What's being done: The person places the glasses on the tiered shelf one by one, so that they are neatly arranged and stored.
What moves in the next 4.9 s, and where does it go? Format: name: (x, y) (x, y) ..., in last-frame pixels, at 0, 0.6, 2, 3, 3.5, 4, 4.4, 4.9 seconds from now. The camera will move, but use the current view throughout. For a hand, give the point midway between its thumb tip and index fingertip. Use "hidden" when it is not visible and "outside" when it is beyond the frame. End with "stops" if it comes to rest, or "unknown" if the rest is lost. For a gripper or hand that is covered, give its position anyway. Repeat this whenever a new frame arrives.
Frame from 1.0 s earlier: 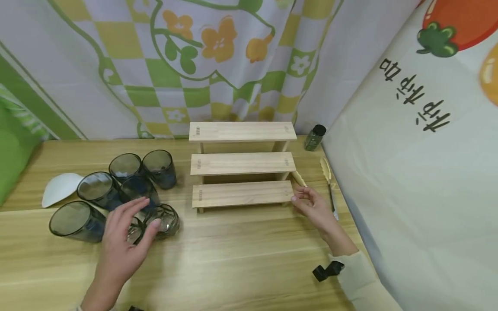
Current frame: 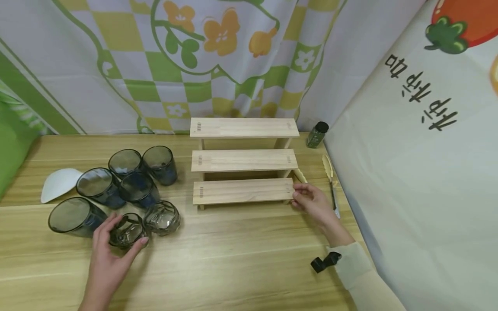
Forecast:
short faceted smoky glass: (127, 232) (127, 234) (121, 211) (277, 114) (286, 112) stops
left hand: (140, 227) (135, 227) (141, 204) (290, 105) (297, 102) (301, 106) (289, 106) (224, 164)

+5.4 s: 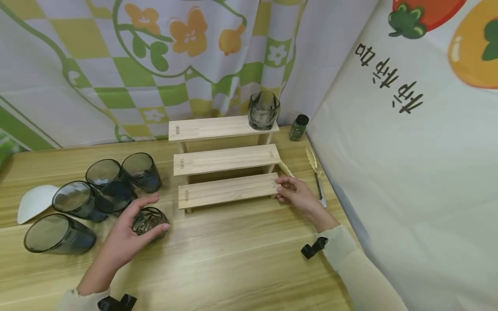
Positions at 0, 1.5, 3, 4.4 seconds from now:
short faceted smoky glass: (150, 224) (150, 236) (186, 118) (187, 116)
left hand: (169, 210) (161, 230) (197, 112) (154, 130)

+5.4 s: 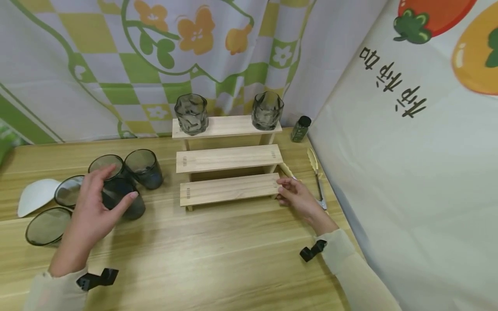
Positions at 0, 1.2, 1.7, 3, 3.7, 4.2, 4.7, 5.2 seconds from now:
tall blue-gray glass: (124, 200) (130, 209) (128, 211) (231, 151) (267, 137) stops
left hand: (130, 179) (133, 199) (134, 203) (243, 143) (278, 128) (269, 137) (269, 133) (211, 154)

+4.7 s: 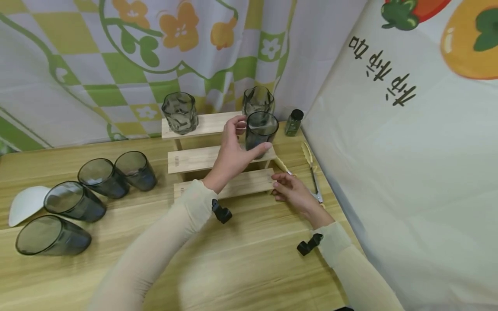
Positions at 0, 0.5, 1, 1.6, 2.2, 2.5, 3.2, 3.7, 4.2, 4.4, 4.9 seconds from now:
tall blue-gray glass: (53, 236) (53, 236) (53, 236) (53, 236) (53, 240) (53, 242) (71, 238) (112, 193) (168, 153) (176, 144) (179, 145)
left hand: (259, 129) (201, 152) (88, 193) (54, 215) (52, 226) (63, 235) (87, 231) (127, 187) (180, 144) (188, 135) (192, 134)

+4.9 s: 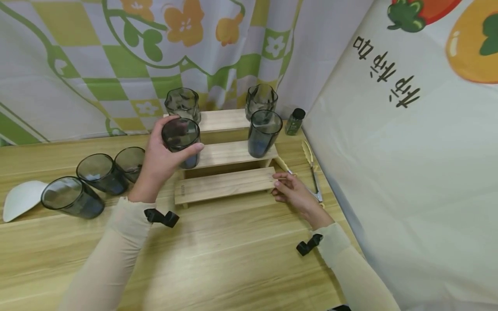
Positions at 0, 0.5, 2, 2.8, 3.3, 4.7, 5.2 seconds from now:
tall blue-gray glass: (72, 198) (72, 198) (72, 198) (74, 201) (72, 204) (147, 193) (223, 170)
left hand: (195, 131) (193, 132) (76, 172) (71, 188) (72, 197) (158, 190) (235, 167)

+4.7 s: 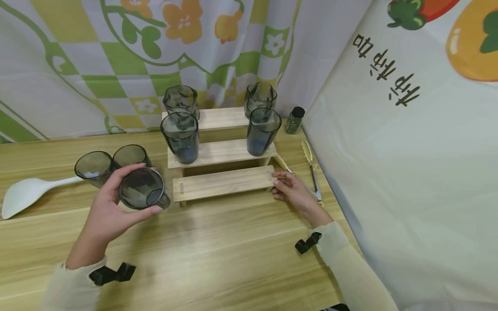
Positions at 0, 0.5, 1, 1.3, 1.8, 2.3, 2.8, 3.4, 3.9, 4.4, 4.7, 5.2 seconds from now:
tall blue-gray glass: (145, 190) (221, 168) (252, 165) (257, 166) stops
left hand: (156, 187) (233, 165) (263, 158) (268, 161) (267, 162) (268, 164) (266, 160) (248, 162) (144, 175) (104, 158) (104, 160) (101, 167)

